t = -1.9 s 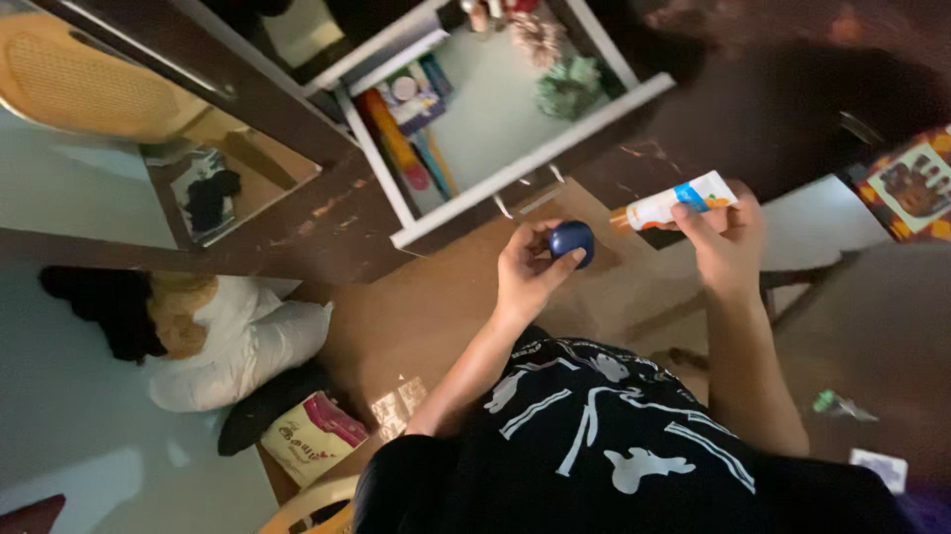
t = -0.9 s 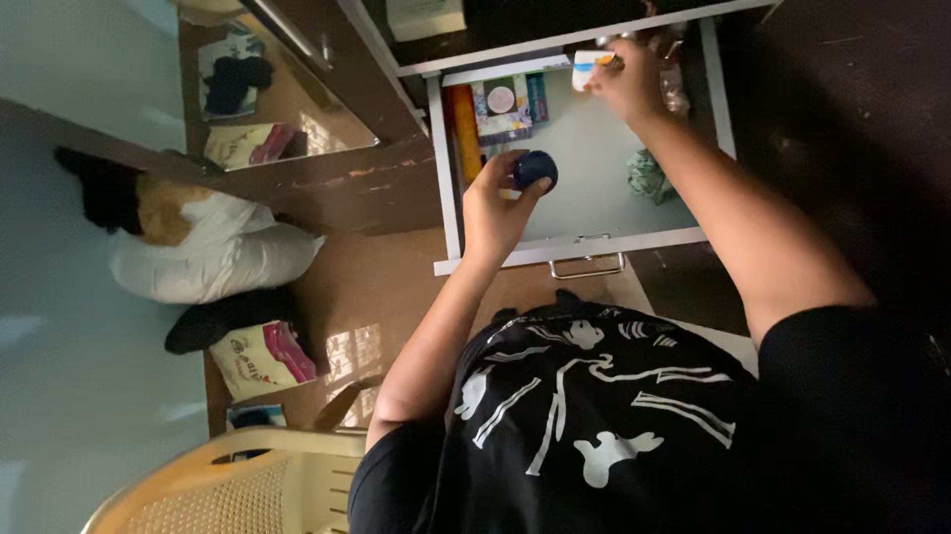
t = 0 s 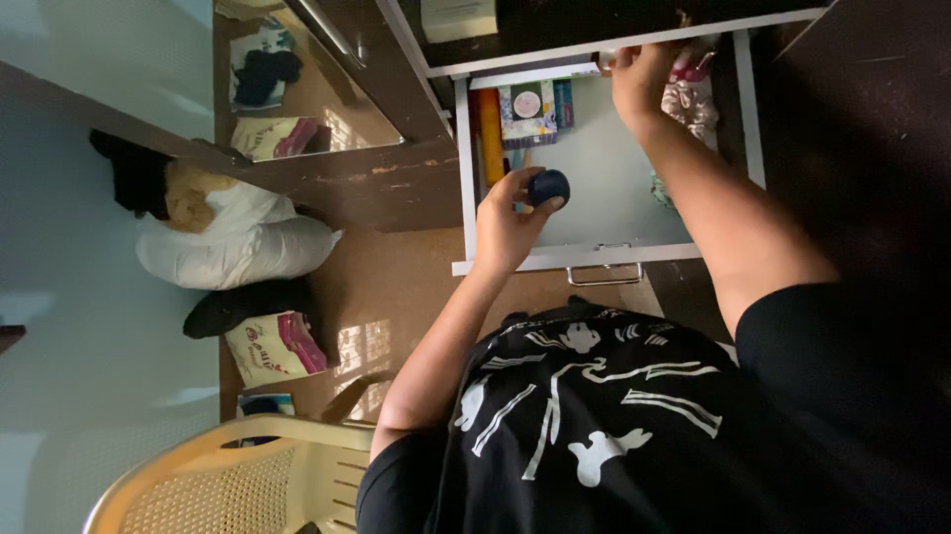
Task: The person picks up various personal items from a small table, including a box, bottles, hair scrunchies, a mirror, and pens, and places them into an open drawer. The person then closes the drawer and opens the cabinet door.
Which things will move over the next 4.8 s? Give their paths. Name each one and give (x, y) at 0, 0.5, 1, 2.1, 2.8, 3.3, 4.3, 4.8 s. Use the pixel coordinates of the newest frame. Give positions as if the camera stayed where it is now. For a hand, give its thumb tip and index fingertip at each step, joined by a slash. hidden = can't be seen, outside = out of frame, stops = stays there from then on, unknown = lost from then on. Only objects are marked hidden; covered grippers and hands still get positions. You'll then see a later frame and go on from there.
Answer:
white tube with orange cap: (609, 61) (616, 64) (631, 54) hidden hidden hidden hidden hidden
round dark blue jar: (548, 188) (553, 187) (609, 117) (599, 72) (590, 100) stops
small flat box with purple flower print: outside outside outside outside outside outside (764, 470) (827, 448)
left hand: (559, 202)/(539, 169) (561, 198)/(541, 167) (603, 110)/(597, 119) (606, 85)/(595, 92) (748, 265)/(763, 219) (808, 422)/(812, 403) (743, 448)/(743, 431) (825, 446)/(836, 425)
right hand: (622, 41)/(632, 27) (631, 48)/(644, 42) (617, 145)/(619, 94) (618, 79)/(615, 60) (801, 245)/(821, 218) (854, 458)/(868, 448) (766, 472)/(774, 475) (830, 457)/(829, 457)

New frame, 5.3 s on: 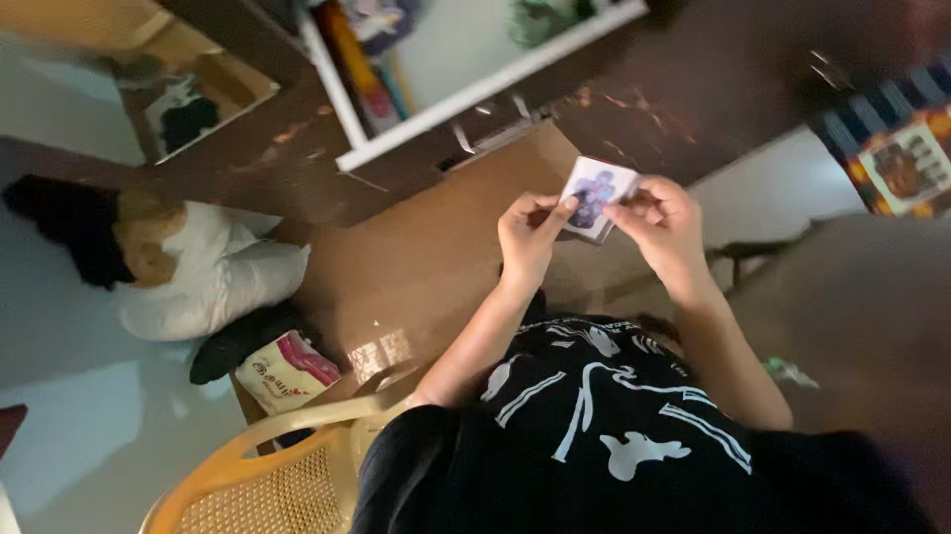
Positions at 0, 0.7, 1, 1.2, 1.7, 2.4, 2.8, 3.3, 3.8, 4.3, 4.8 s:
small flat box with purple flower print: (594, 197) (508, 52) (503, 51) (513, 50) (507, 27) (517, 55) stops
keys with green tag: (788, 372) (788, 372) (788, 372) (788, 372) (788, 372) (788, 372) (788, 372) (734, 345) (743, 321) (636, 259) (538, 210)
left hand: (569, 200)/(564, 202) (504, 87)/(469, 20) (500, 72)/(480, 20) (514, 76)/(494, 38) (513, 52)/(496, 27) (643, 254)/(651, 237) (729, 365)/(730, 358) (710, 354)/(715, 340) (722, 329)/(732, 316) (630, 264)/(632, 252) (512, 200)/(489, 171)
right hand: (612, 208)/(620, 187) (530, 61)/(542, 18) (537, 52)/(532, 40) (539, 74)/(538, 78) (526, 49)/(522, 36) (690, 254)/(700, 249) (775, 379)/(780, 386) (725, 358)/(739, 348) (736, 329)/(739, 327) (646, 262)/(644, 247) (540, 174)/(542, 166)

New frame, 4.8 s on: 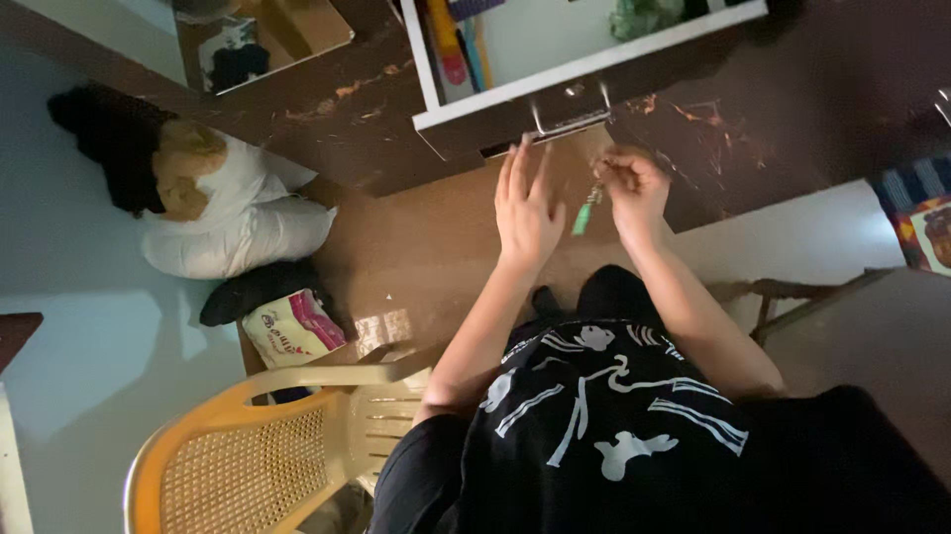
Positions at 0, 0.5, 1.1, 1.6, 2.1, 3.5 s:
keys with green tag: (591, 202) (576, 168) (569, 70) (569, 25) (568, 19) (558, 21)
white-edged drawer with metal handle: (565, 44) (584, 24) outside outside stops
left hand: (563, 186)/(547, 147) (538, 146)/(530, 101) (537, 69)/(517, 6) (543, 62)/(519, 7) (543, 58)/(520, 2) (542, 58)/outside
right hand: (599, 164)/(603, 155) (590, 147)/(590, 141) (576, 41)/(581, 38) (576, 17)/(577, 10) outside outside

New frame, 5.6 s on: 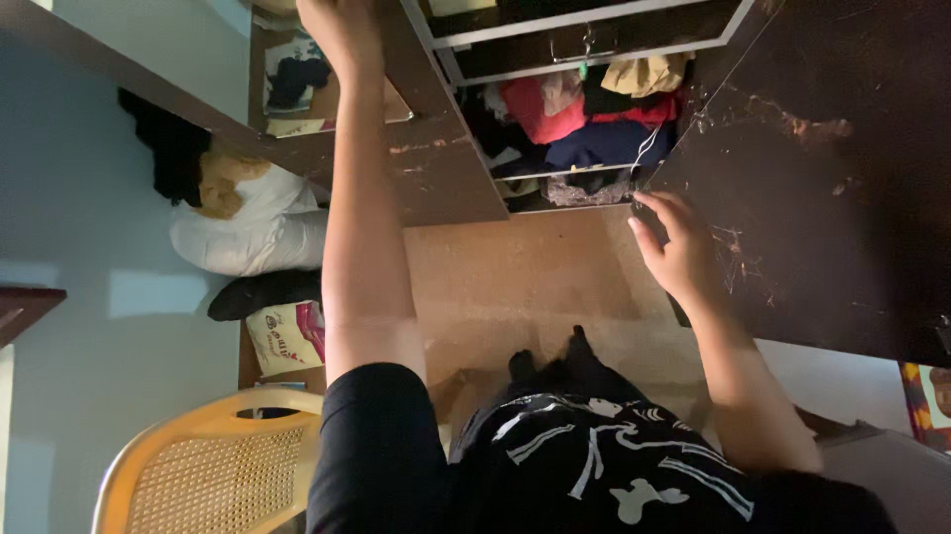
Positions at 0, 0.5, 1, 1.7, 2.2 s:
mirrored cabinet door: (275, 67) (309, 142) (162, 254) (183, 214) (229, 230)
left hand: outside (278, 139)/(281, 128) (186, 315)/(119, 351) (48, 312)/outside (367, 352)/(365, 338)
right hand: (629, 220)/(635, 196) (573, 242)/(571, 224) (568, 249)/(565, 231) (585, 270)/(582, 252) (705, 321)/(697, 314)

